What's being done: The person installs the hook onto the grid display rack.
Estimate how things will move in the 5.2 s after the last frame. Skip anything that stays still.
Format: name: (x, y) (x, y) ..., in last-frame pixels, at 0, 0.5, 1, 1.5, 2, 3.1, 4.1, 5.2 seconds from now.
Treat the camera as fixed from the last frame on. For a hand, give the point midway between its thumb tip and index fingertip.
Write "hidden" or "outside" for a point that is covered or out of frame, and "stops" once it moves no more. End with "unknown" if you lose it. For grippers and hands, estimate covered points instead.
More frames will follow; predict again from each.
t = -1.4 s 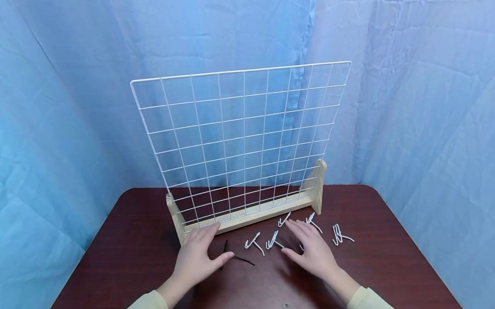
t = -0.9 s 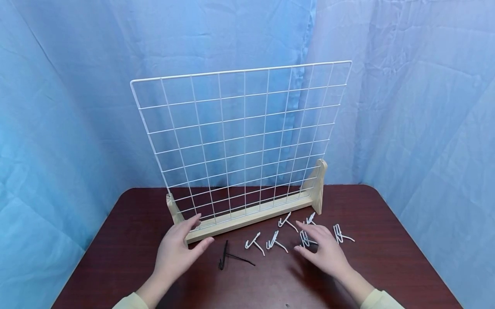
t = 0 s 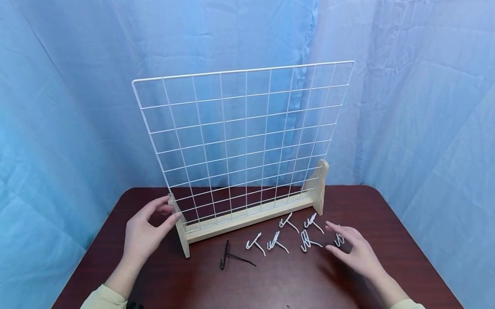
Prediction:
left hand: (180, 206) (173, 198) (176, 191) (180, 192) stops
right hand: (329, 234) (340, 235) (350, 234) stops

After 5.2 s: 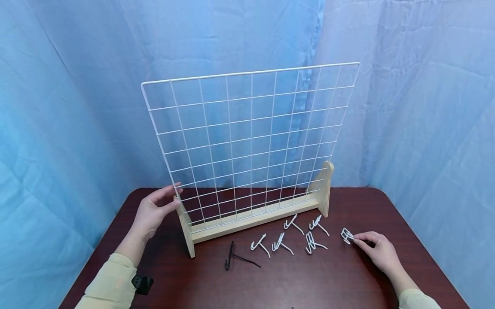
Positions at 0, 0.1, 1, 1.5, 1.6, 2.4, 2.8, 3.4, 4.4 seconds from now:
white wire hook: (347, 236) (348, 234) (339, 203) (328, 186) (326, 183) (316, 160) (318, 152) (316, 149) (316, 154)
right hand: (355, 237) (356, 235) (348, 207) (338, 189) (336, 186) (326, 163) (327, 153) (325, 151) (324, 157)

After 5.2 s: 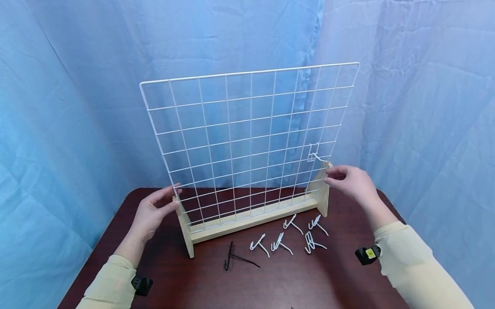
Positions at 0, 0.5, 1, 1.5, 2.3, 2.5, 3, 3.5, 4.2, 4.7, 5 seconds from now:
white wire hook: (310, 243) (310, 243) (310, 243) (310, 243) (310, 243) (310, 243) (310, 243) (311, 245) (308, 245) (311, 238) (313, 226)
right hand: (328, 175) (329, 194) (326, 211) (324, 229) (319, 242) (318, 243) (319, 243) (319, 245) (318, 241) (319, 234) (322, 224)

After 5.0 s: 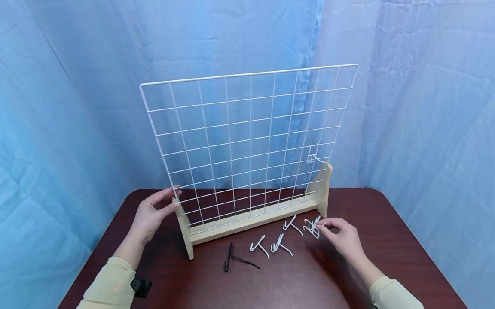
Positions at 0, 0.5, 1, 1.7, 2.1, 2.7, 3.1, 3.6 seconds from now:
white wire hook: (312, 227) (316, 215) (317, 197) (311, 180) (305, 171) (303, 159) (300, 156) (298, 153)
right hand: (321, 225) (326, 209) (329, 194) (322, 177) (315, 168) (313, 156) (311, 152) (307, 149)

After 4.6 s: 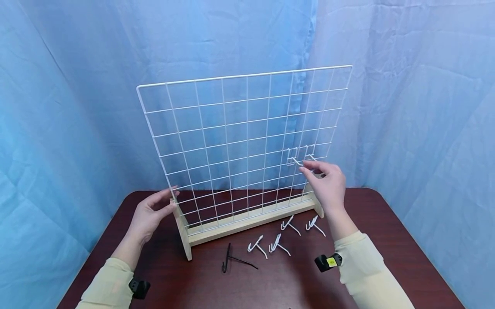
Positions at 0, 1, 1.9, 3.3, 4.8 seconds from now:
right hand: (307, 166) (307, 195) (301, 221) (288, 246) (288, 251)

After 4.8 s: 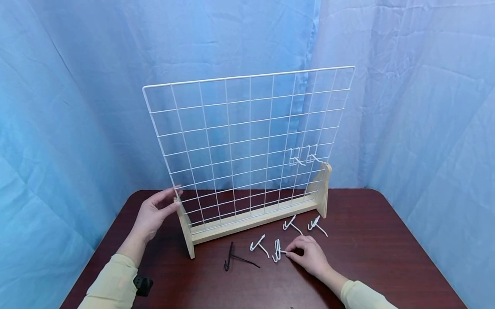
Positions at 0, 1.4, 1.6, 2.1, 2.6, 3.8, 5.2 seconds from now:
white wire hook: (278, 251) (282, 242) (281, 238) (283, 227) (287, 210) (286, 171) (279, 157)
right hand: (290, 250) (290, 237) (290, 234) (293, 225) (297, 208) (297, 171) (288, 157)

